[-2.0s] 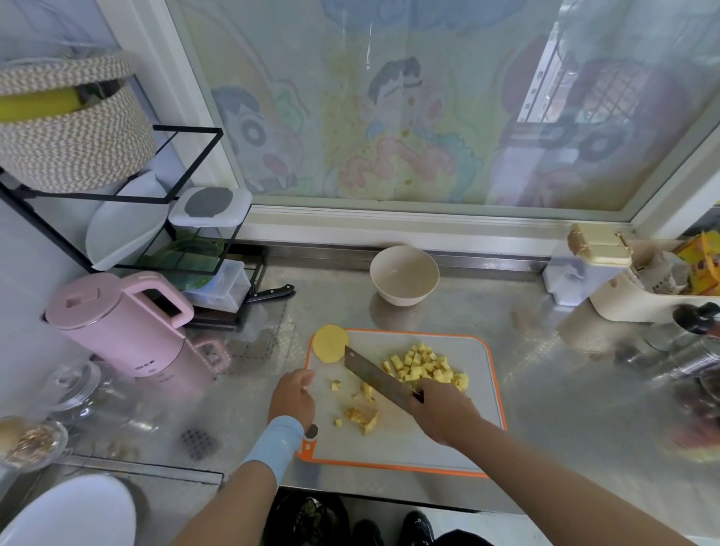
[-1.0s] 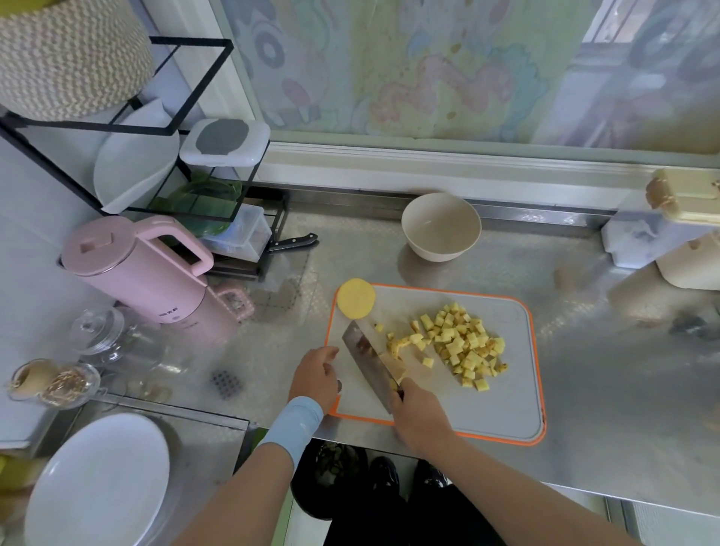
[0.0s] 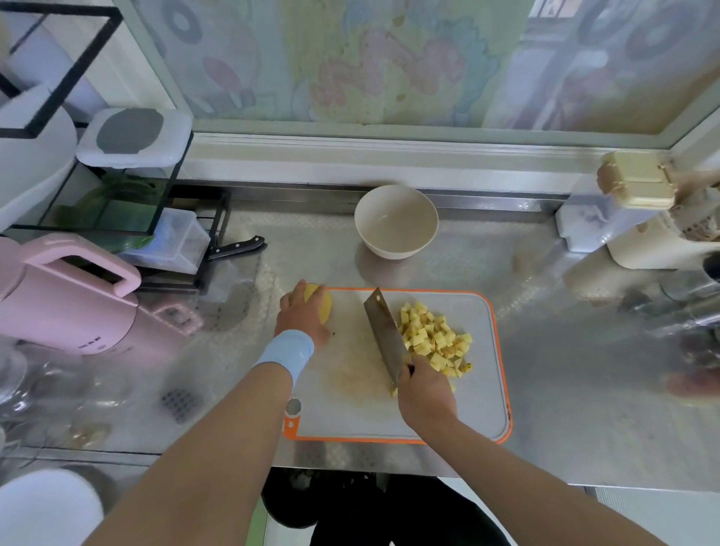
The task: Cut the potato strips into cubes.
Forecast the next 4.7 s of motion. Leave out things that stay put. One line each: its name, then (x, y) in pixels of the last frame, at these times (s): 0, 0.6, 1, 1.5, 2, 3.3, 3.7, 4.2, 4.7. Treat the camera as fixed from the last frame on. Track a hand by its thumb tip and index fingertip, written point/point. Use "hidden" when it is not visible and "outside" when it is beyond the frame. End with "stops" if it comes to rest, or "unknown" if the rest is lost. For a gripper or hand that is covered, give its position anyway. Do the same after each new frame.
cleaver with black handle: (388, 335) (373, 332) (360, 355) (334, 364) (336, 358) (330, 347) (334, 360) stops
round potato slice: (317, 304) (339, 355) (332, 365) stops
left hand: (326, 329)/(322, 286) (343, 381)/(319, 335) (312, 383)/(316, 350) (330, 403)/(336, 386) (336, 384)/(341, 373) (331, 385)/(344, 371) (331, 384)/(343, 370) (330, 385)/(342, 370) (326, 395)/(335, 388)
right hand: (408, 365)/(408, 376) (395, 358)/(401, 372) (390, 380)/(393, 391) (381, 390)/(370, 386) (389, 390)/(375, 385) (381, 377)/(371, 374) (383, 383)/(377, 384) (382, 387)/(374, 387) (372, 376)/(374, 381)

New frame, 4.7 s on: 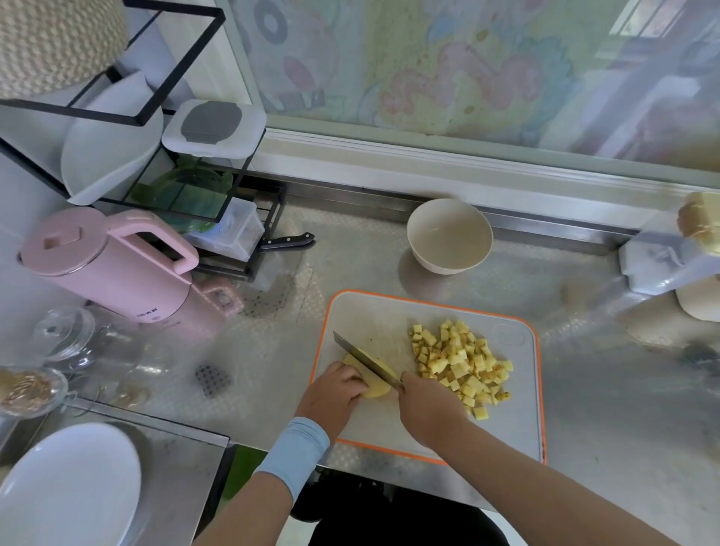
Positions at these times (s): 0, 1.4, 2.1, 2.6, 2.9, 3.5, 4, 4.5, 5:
cleaver with black handle: (370, 362) (363, 374) (363, 383) (356, 379) (356, 378) (372, 363) (372, 384) (406, 340) (403, 322)
left hand: (358, 400)/(367, 395) (355, 393)/(357, 398) (351, 405)/(359, 395) (359, 390)/(364, 392) (358, 391)/(363, 394) (306, 342)/(309, 343) (374, 371)/(373, 357) (330, 340)/(334, 336) (366, 367)/(371, 365)
right hand: (406, 390)/(407, 395) (402, 406)/(398, 405) (405, 413)/(399, 406) (395, 408)/(391, 408) (391, 399)/(393, 406) (403, 379)/(417, 390) (416, 385)/(418, 376) (449, 370)/(451, 372) (427, 356)/(436, 364)

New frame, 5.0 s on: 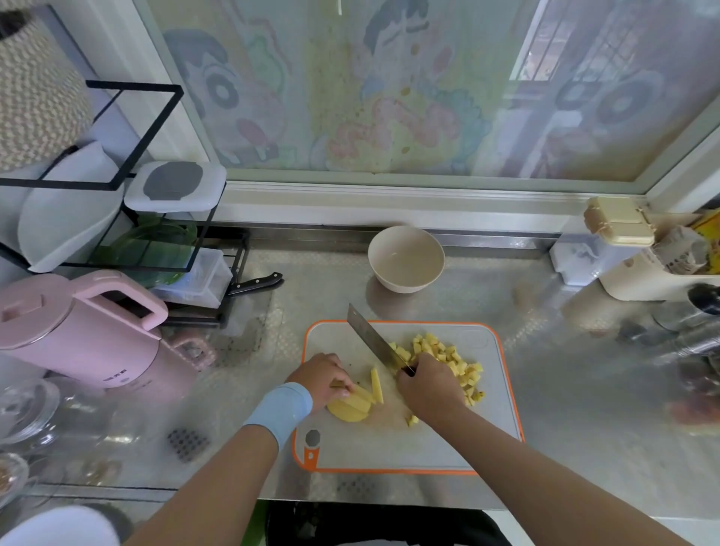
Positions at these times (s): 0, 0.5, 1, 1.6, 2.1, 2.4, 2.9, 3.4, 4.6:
cleaver with black handle: (377, 341) (378, 332) (391, 330) (375, 347) (378, 369) (377, 373) (371, 374) (365, 375) (363, 382)
round potato slice: (353, 402) (361, 401) (354, 401) (355, 399) (360, 396) (362, 399) stops
left hand: (349, 390)/(354, 388) (358, 377)/(386, 376) (355, 375)/(361, 377) (351, 423)/(356, 375) (356, 426)/(354, 371) (360, 428)/(359, 389) (365, 426)/(367, 408) stops
right hand: (404, 368)/(413, 374) (402, 361)/(410, 367) (412, 354)/(421, 363) (406, 372)/(413, 378) (411, 392)/(413, 406) (409, 391)/(411, 406) (417, 421)/(399, 408) (411, 418)/(397, 407) (405, 419)/(396, 407)

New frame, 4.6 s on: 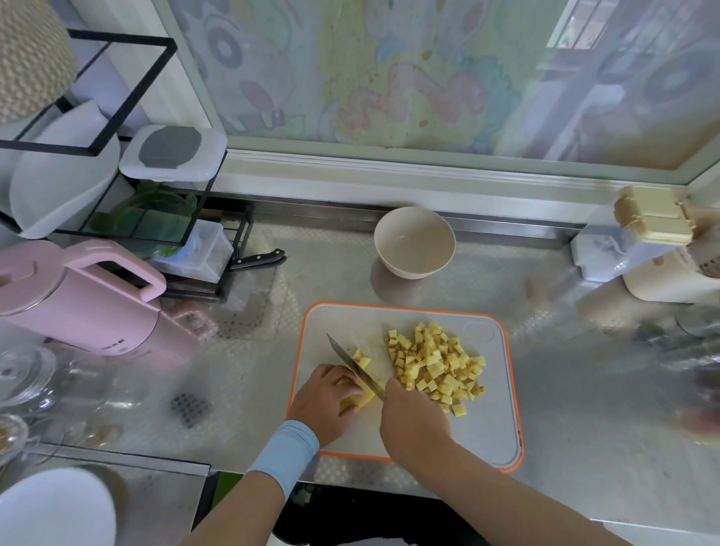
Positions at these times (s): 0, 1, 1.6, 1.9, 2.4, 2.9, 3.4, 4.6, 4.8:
cleaver with black handle: (359, 369) (359, 372) (355, 376) (351, 378) (350, 378) (350, 372) (343, 379) (337, 381) (338, 384)
left hand: (357, 409)/(360, 397) (354, 407)/(360, 395) (353, 406)/(351, 405) (353, 405)/(351, 405) (352, 406)/(350, 404) (339, 406)/(342, 407) (340, 406)/(342, 405) (334, 404)/(336, 408) (334, 402)/(337, 406)
right hand: (400, 411)/(391, 398) (390, 415)/(383, 408) (392, 416)/(386, 412) (388, 427)/(382, 419) (382, 425)/(377, 417) (379, 408)/(380, 410) (377, 426)/(373, 416) (367, 423)/(367, 422) (365, 419)/(367, 421)

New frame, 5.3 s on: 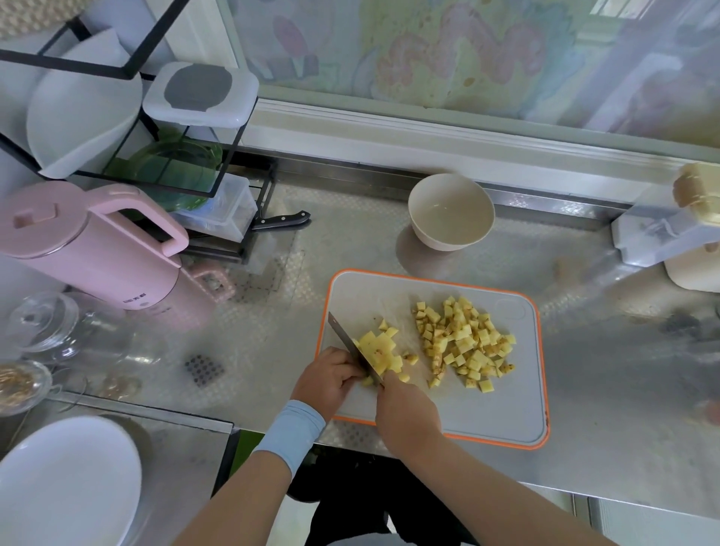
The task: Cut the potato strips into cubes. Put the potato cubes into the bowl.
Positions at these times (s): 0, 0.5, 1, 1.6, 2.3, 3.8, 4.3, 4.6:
cleaver with black handle: (357, 351) (382, 332) (405, 313) (398, 356) (409, 358) (544, 325) (513, 337) (501, 334)
bunch of potato cubes: (464, 341) (464, 341) (464, 341) (464, 341) (464, 341) (517, 347) (538, 340) (540, 333)
left hand: (359, 374)/(365, 375) (365, 365)/(369, 360) (378, 349)/(385, 344) (376, 333)/(380, 332) (323, 313)/(338, 309) (472, 324)/(466, 290) (500, 329)/(481, 293) (504, 333)/(484, 297)
right hand: (387, 393)/(387, 393) (406, 363)/(411, 380) (437, 341)/(446, 352) (464, 373)/(449, 366) (472, 365)/(462, 361) (567, 355)/(571, 376) (528, 366)/(533, 377) (511, 363)/(517, 375)

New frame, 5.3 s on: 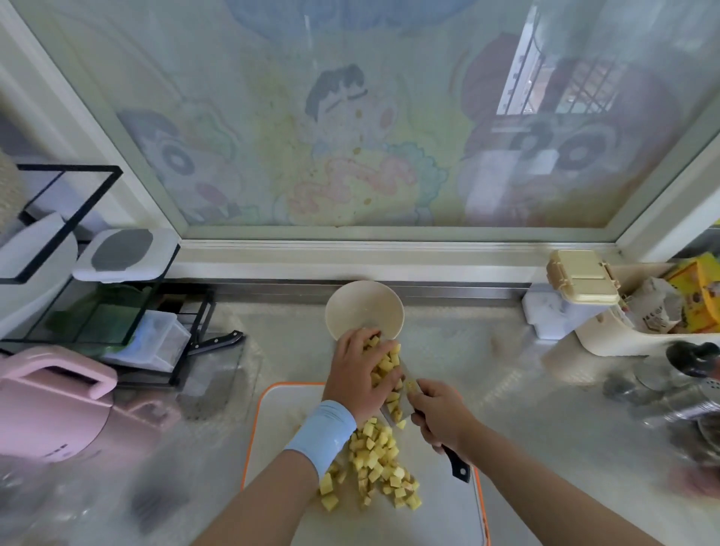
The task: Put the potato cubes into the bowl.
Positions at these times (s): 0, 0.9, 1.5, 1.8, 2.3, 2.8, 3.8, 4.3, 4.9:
cleaver with black handle: (397, 390) (378, 281) (375, 282) (377, 283) (385, 297) (409, 348) (428, 453) (406, 457) (392, 364)
bunch of potato cubes: (386, 369) (371, 304) (347, 333) stops
bunch of potato cubes: (380, 462) (380, 462) (380, 462) (380, 462) (380, 462) (380, 462) (393, 461) (390, 452) (383, 352)
beige bowl: (364, 314) (364, 314) (364, 314) (360, 313) (361, 313) (342, 316) (342, 327) stops
left hand: (398, 366)/(395, 343) (374, 301)/(381, 276) (371, 331)/(380, 313) (371, 334)/(384, 324) (359, 342)/(362, 331) (339, 359)/(352, 342) (412, 514)/(413, 430) (411, 477)/(407, 425) (394, 371)/(393, 343)
right hand: (412, 395)/(417, 406) (395, 301)/(398, 312) (397, 303)/(393, 316) (397, 308)/(394, 321) (408, 319)/(405, 330) (438, 377)/(438, 391) (444, 497)/(446, 508) (421, 491)/(422, 503) (410, 394)/(403, 395)

